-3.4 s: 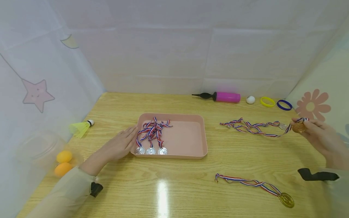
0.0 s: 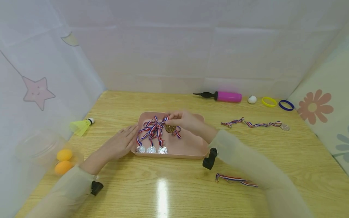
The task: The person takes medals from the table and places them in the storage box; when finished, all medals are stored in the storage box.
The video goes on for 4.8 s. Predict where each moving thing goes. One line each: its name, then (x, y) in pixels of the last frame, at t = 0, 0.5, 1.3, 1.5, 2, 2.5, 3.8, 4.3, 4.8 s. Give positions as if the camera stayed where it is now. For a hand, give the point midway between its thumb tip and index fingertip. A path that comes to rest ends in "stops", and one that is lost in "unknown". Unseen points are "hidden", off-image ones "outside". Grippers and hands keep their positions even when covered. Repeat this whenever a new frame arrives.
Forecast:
bronze medal with striped ribbon: (170, 128) (176, 148) (175, 151) stops
silver medal with striped ribbon: (285, 127) (285, 127) (285, 127) (285, 127) (285, 127) (285, 127) (286, 128) (281, 128) (270, 123)
right hand: (163, 124) (168, 144) (169, 147) (170, 147) (189, 122) (252, 105) (277, 125) (274, 127) (266, 121)

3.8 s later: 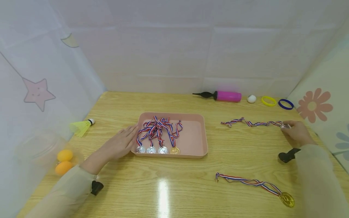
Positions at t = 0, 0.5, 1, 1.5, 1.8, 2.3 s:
silver medal with striped ribbon: (285, 127) (280, 127) (269, 122) (263, 117) (257, 112) (254, 101)
right hand: (277, 124) (274, 126) (265, 120) unknown

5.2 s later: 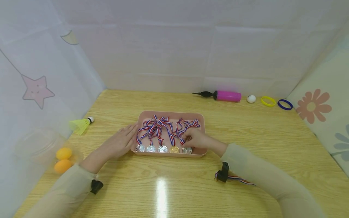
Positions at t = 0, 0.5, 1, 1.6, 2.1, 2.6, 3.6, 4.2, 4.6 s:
gold medal with striped ribbon: (246, 182) (246, 182) (246, 182) (246, 182) (246, 182) (246, 182) (288, 196) (278, 182) (282, 174)
right hand: (179, 145) (179, 147) (179, 147) (192, 136) (218, 140) (246, 157) (269, 183) (270, 166) (269, 159)

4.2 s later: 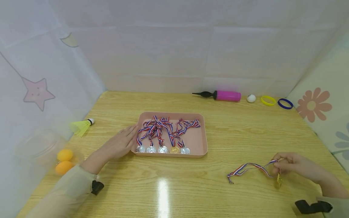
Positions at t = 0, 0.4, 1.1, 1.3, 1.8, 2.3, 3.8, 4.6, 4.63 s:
gold medal with striped ribbon: (278, 182) (283, 174) (255, 145) (248, 144) (252, 141) (256, 149) (252, 141) (256, 124) (256, 123)
right hand: (271, 165) (269, 158) (259, 140) (255, 138) (254, 137) (254, 133) (242, 133) (244, 116) (244, 115)

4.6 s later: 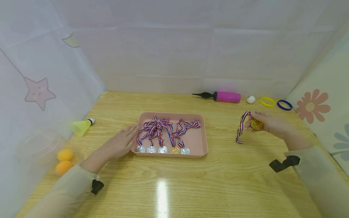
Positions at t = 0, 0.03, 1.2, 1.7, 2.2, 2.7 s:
gold medal with striped ribbon: (256, 124) (256, 124) (211, 117) (205, 123) (200, 147) (199, 151)
right hand: (244, 117) (244, 116) (204, 108) (198, 115) (194, 138) (192, 145)

